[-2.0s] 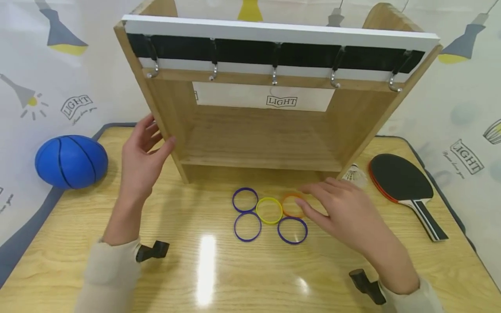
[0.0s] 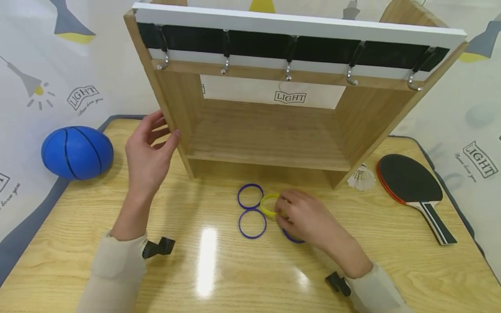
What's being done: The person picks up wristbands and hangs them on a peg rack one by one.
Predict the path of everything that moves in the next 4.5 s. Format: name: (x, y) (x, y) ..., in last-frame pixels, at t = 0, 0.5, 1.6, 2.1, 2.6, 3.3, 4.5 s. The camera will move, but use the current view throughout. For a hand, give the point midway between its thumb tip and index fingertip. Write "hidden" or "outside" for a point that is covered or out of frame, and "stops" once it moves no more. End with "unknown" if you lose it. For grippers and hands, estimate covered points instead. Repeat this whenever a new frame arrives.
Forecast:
yellow wristband: (272, 206) (273, 201) (261, 190) (165, 135) (155, 82) (168, 89) (170, 88)
right hand: (278, 212) (279, 204) (267, 185) (194, 125) (185, 84) (198, 92) (262, 207)

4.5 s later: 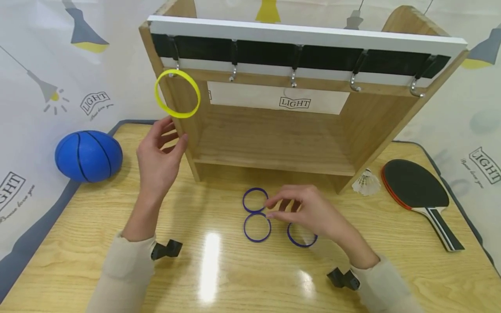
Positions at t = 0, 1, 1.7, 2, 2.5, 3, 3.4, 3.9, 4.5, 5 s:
blue wristband: (257, 227) (258, 227) (258, 224) (258, 223) (258, 221) (221, 172) (221, 99) (230, 95) (232, 98) (233, 98)
right hand: (267, 211) (267, 234) (267, 229) (264, 223) (261, 216) (240, 166) (246, 101) (254, 97) (255, 102) (275, 128)

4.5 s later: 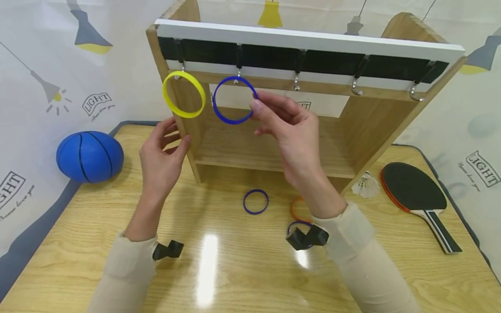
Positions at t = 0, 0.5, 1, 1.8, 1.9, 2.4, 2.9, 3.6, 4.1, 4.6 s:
blue wristband: (255, 202) (255, 202) (255, 202) (256, 201) (256, 201) (261, 204) (259, 200) (260, 202) (254, 199) (284, 118)
right hand: (258, 104) (277, 130) (283, 166) (264, 212) (265, 211) (272, 209) (264, 200) (262, 200) (263, 194) (306, 122)

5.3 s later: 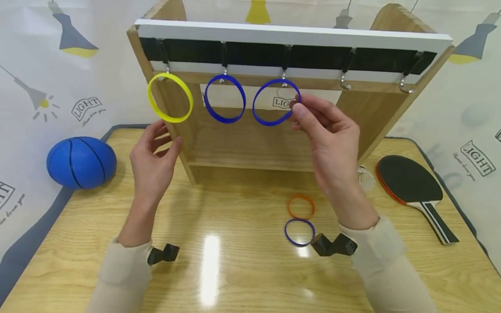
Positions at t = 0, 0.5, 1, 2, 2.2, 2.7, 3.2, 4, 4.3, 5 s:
orange wristband: (301, 207) (301, 207) (301, 207) (301, 207) (300, 207) (300, 207) (300, 206) (297, 196) stops
right hand: (297, 107) (310, 126) (309, 167) (307, 210) (306, 212) (306, 214) (304, 214) (299, 196) (299, 193) (301, 193)

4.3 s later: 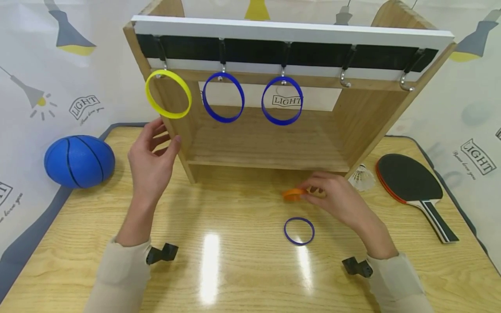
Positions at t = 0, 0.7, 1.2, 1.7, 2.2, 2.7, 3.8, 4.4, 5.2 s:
orange wristband: (295, 194) (298, 195) (301, 178) (343, 98) (337, 100) stops
right hand: (298, 192) (301, 191) (315, 171) (367, 99) (358, 102) (355, 114) (314, 193) (306, 226) (311, 237)

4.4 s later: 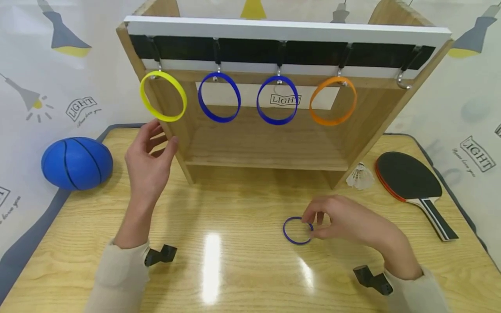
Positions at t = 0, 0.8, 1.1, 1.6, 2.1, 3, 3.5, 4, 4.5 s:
blue wristband: (298, 230) (299, 231) (299, 231) (296, 222) (297, 209) (317, 187) (405, 96) (399, 102) (396, 104)
right hand: (305, 225) (310, 237) (307, 236) (301, 224) (298, 207) (331, 182) (427, 99) (420, 100) (417, 103)

